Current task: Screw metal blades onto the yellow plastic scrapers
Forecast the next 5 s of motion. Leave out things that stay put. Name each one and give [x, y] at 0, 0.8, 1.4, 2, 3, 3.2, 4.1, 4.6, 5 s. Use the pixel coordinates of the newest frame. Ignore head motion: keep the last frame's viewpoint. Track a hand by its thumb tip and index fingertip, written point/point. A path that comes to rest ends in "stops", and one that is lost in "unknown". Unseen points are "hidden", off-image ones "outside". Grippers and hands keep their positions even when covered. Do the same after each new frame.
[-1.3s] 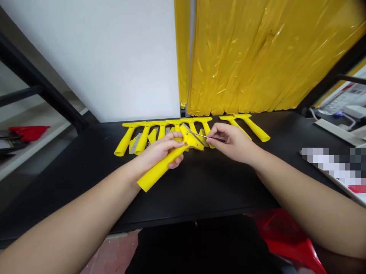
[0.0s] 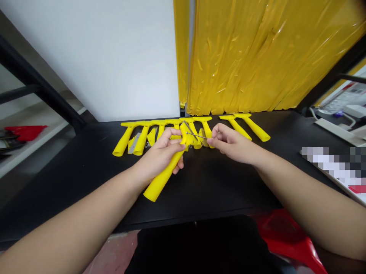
yellow plastic scraper: [173, 162] [170, 158] [169, 154] [168, 153] [169, 152] [169, 153] [169, 145] stops
left hand: [188, 144]/[181, 136] [183, 142]/[177, 134] [180, 142]/[177, 134] [180, 141]/[175, 132] [178, 140]/[176, 131] [179, 141]/[178, 130] [177, 142]/[179, 123] [177, 144]/[180, 124] [176, 138]/[173, 120]
right hand: [206, 140]/[215, 140] [208, 136]/[214, 140] [212, 128]/[215, 142] [207, 136]/[212, 137] [208, 133]/[212, 138] [210, 129]/[213, 142] [206, 133]/[216, 148] [207, 137]/[221, 152] [200, 141]/[209, 155]

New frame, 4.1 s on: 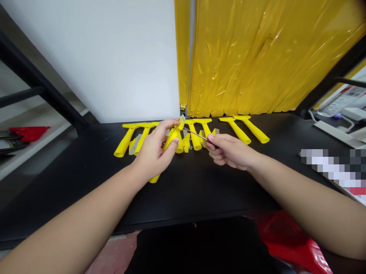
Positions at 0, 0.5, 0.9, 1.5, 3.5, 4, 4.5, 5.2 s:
yellow plastic scraper: [169, 146] [169, 145] [169, 144] [166, 144] [224, 134] [221, 133] [221, 133] [221, 129]
small screwdriver: [205, 139] [205, 141] [200, 140] [239, 114] [238, 126] [240, 127] [240, 122] [241, 125]
left hand: [177, 144]/[179, 125] [177, 145]/[180, 126] [176, 139]/[173, 122] [171, 137]/[168, 127] [232, 129]/[229, 129] [218, 126]/[219, 126] [214, 150]/[218, 152] [229, 144]/[228, 142]
right hand: [205, 135]/[216, 149] [206, 138]/[220, 154] [199, 142]/[208, 157] [232, 124]/[230, 122] [234, 136]/[236, 129] [233, 136]/[237, 128] [231, 131]/[236, 127] [235, 136]/[238, 130]

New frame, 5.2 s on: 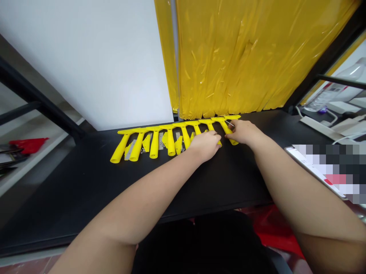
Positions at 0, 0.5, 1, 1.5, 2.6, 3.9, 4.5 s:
small screwdriver: [231, 126] [231, 121] [203, 134] [203, 136] [204, 128] [208, 138] [209, 145]
yellow plastic scraper: [198, 130] [199, 135] [199, 135] [199, 134] [180, 127] [171, 135] [171, 135]
yellow clamp plate: hidden hidden hidden hidden hidden [205, 138] [204, 148]
metal blade: [209, 139] [209, 139] hidden hidden hidden [209, 143] [208, 150]
left hand: [219, 145]/[219, 142] [203, 149]/[203, 147] [186, 155]/[192, 146] [185, 156]/[192, 149] [182, 138]/[184, 131] [175, 134]/[176, 137] [176, 135]/[176, 137]
right hand: [226, 136]/[229, 130] [225, 128]/[228, 126] [198, 138]/[201, 136] [197, 141]/[202, 135] [188, 141]/[198, 133] [213, 138]/[208, 141] [214, 146]/[207, 150]

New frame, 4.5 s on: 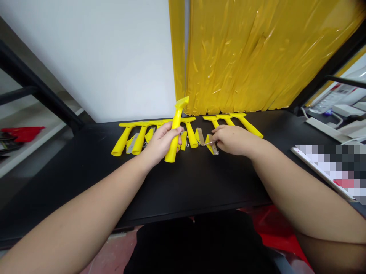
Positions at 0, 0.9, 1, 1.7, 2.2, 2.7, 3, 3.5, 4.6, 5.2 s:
small screwdriver: [214, 142] [226, 128] [226, 127] [213, 144] [208, 156] [217, 155] [224, 135] [213, 142] [213, 141] [215, 144]
yellow plastic scraper: [176, 129] [177, 130] [178, 130] [181, 132] [182, 133] [182, 133] [182, 133] [182, 132] [178, 130] [178, 130]
yellow clamp plate: [209, 145] [206, 157] [206, 157] [206, 158] [210, 161] [221, 165] [218, 163] stops
metal blade: [214, 146] [212, 157] [212, 157] [213, 161] [217, 169] [228, 169] stops
left hand: [182, 129]/[182, 132] [184, 130]/[183, 133] [184, 130]/[183, 133] [188, 136]/[183, 139] [190, 138]/[184, 141] [190, 139]/[185, 141] [190, 139]/[185, 141] [189, 138]/[184, 140] [186, 135]/[181, 136] [185, 135]/[180, 137]
right hand: [219, 143]/[212, 147] [222, 136]/[222, 130] [224, 136]/[222, 130] [209, 156]/[207, 154] [210, 165]/[203, 160] [225, 165]/[219, 164] [226, 144]/[219, 144] [219, 144]/[217, 147] [220, 152]/[217, 151] [224, 155]/[221, 155]

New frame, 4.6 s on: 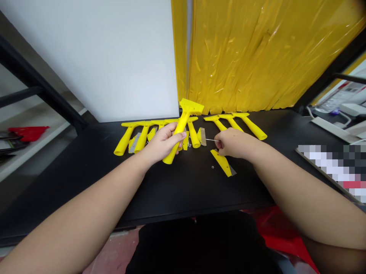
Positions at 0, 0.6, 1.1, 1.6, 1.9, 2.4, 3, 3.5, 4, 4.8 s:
small screwdriver: [216, 141] [217, 144] [219, 143] [218, 144] [218, 144] [217, 144] [216, 144] [222, 138] [219, 137] [227, 125]
right hand: [222, 152]/[220, 151] [226, 155]/[223, 154] [228, 154]/[223, 155] [229, 155]/[225, 155] [230, 155]/[225, 156] [229, 156]/[224, 156] [219, 160]/[216, 160] [229, 152]/[222, 151] [222, 154]/[220, 154] [225, 136]/[223, 132]

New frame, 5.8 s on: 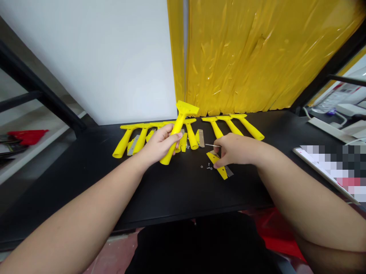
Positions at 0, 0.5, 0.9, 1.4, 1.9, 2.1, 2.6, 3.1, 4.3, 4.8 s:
small screwdriver: [216, 146] [218, 141] [223, 139] [211, 154] [224, 129] [227, 122] [226, 121] [230, 122] [217, 128] [221, 133]
yellow plastic scraper: [177, 131] [177, 130] [177, 130] [178, 131] [178, 130] [179, 135] [182, 141] [183, 142] [186, 144] [182, 147]
yellow clamp plate: [218, 165] [220, 158] [226, 156] stops
metal blade: [228, 170] [232, 166] [222, 160] [219, 162] [218, 144] [214, 134] [210, 134] [208, 130] [205, 139] [198, 142]
left hand: [183, 135]/[179, 137] [183, 134]/[179, 137] [183, 135]/[181, 137] [184, 136]/[180, 138] [178, 141]/[173, 141] [175, 145]/[175, 141] [177, 150]/[183, 141] [177, 150]/[183, 141] [178, 152]/[194, 137] [180, 153]/[197, 141]
right hand: [215, 167]/[218, 155] [219, 159]/[218, 152] [225, 155]/[225, 147] [221, 166]/[218, 161] [221, 147]/[214, 142] [213, 137]/[214, 132] [207, 133]/[210, 132] [208, 129]/[206, 128] [201, 145]/[206, 141] [211, 144]/[213, 143]

